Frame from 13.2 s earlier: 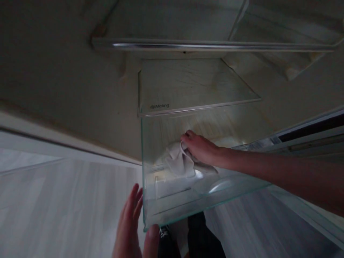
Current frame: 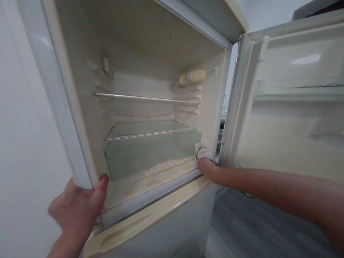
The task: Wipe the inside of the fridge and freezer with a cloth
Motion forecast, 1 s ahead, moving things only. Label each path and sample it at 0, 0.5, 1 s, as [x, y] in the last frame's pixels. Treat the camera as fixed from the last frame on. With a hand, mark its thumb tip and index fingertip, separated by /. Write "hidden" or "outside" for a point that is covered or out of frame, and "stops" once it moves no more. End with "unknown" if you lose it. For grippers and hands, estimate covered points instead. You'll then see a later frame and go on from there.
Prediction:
white cloth: [204, 153] [138, 68] [110, 35]
left hand: [104, 174]/[84, 186] [101, 175]/[94, 180] [101, 176]/[95, 174]
right hand: [205, 163]/[202, 163] [142, 54]/[144, 55] [77, 14]/[73, 28]

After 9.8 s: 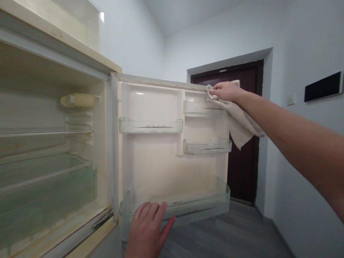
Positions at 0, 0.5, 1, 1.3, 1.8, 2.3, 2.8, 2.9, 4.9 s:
white cloth: hidden [213, 108] [225, 112] [226, 115] [228, 113] [231, 103] [162, 98] [162, 106] [174, 106]

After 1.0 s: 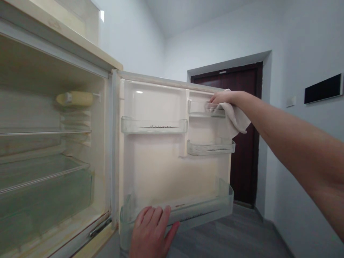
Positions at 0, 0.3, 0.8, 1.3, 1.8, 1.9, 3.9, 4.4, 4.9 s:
white cloth: [230, 113] [232, 116] [235, 113] [238, 104] [166, 97] [166, 106] [178, 106] [190, 97] hidden
left hand: [173, 220]/[170, 210] [173, 221]/[171, 211] [173, 221]/[170, 211] [172, 225]/[169, 214] [172, 222]/[170, 212] [172, 223]/[169, 213] stops
right hand: [207, 109]/[211, 110] [192, 100]/[203, 107] [201, 99]/[209, 108] [233, 93]/[226, 90] [171, 105]/[175, 106] [169, 113]/[174, 113] [170, 100]/[169, 103] [195, 76]/[191, 90] unknown

